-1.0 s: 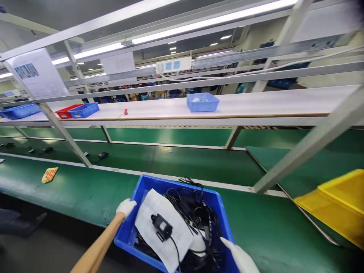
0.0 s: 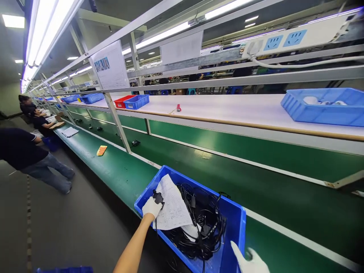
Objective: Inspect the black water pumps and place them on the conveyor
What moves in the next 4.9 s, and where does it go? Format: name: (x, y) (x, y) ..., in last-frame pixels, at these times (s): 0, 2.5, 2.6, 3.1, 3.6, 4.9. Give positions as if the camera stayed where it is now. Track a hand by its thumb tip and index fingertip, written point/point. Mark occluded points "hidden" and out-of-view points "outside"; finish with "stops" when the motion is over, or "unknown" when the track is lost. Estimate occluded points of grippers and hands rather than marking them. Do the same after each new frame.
black water pump: (158, 199) hidden (142, 201) (149, 203) (156, 204) (154, 202)
sheet of silver labels: hidden (164, 195) (163, 196) (177, 197) (177, 208) hidden
right hand: (234, 242)/(242, 244) (172, 189)/(171, 196) (169, 193)/(170, 196) (178, 197)/(180, 196) (166, 212)/(168, 216) unknown

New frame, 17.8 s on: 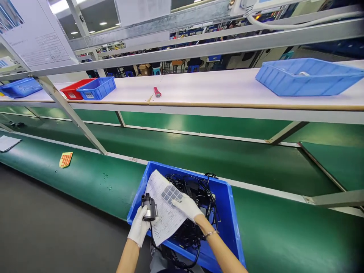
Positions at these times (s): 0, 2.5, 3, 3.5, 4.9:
black water pump: (149, 208) (150, 203) (148, 199) (147, 205) (147, 205)
stack of paper forms: (164, 209) hidden hidden (192, 216) (192, 195)
sheet of silver labels: (172, 195) hidden hidden (194, 195) (220, 209)
left hand: (148, 206)/(148, 204) (151, 198)/(151, 201) (159, 201)/(156, 195) (172, 188)/(169, 192) (182, 194)/(177, 193)

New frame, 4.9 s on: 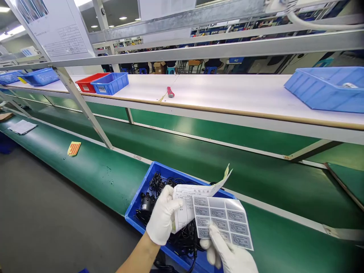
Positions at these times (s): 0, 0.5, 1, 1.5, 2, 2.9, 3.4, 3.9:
stack of paper forms: (195, 203) (192, 206) (189, 207) (198, 215) (194, 220) (197, 208) (199, 206) (198, 210)
sheet of silver labels: (223, 222) (222, 225) (222, 227) (223, 226) (239, 228) (236, 227) (230, 228) (224, 228)
left hand: (184, 201)/(179, 198) (183, 204)/(178, 202) (178, 203)/(177, 199) (168, 196)/(172, 186) (159, 190)/(162, 180) (165, 195)/(168, 183) (171, 201)/(175, 197) (172, 202)/(175, 195)

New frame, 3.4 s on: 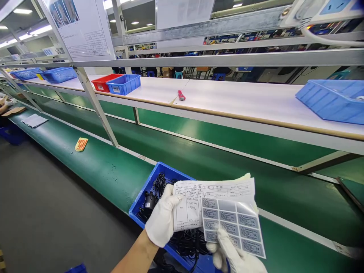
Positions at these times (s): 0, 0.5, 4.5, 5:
stack of paper forms: (208, 202) (207, 205) (121, 227) (124, 224)
sheet of silver labels: (237, 226) (231, 226) (94, 193) (96, 199)
black power adapter: hidden hidden (222, 217) (208, 237)
left hand: (180, 195)/(183, 192) (181, 196)/(185, 190) (97, 197)/(96, 189) (98, 196)/(98, 188)

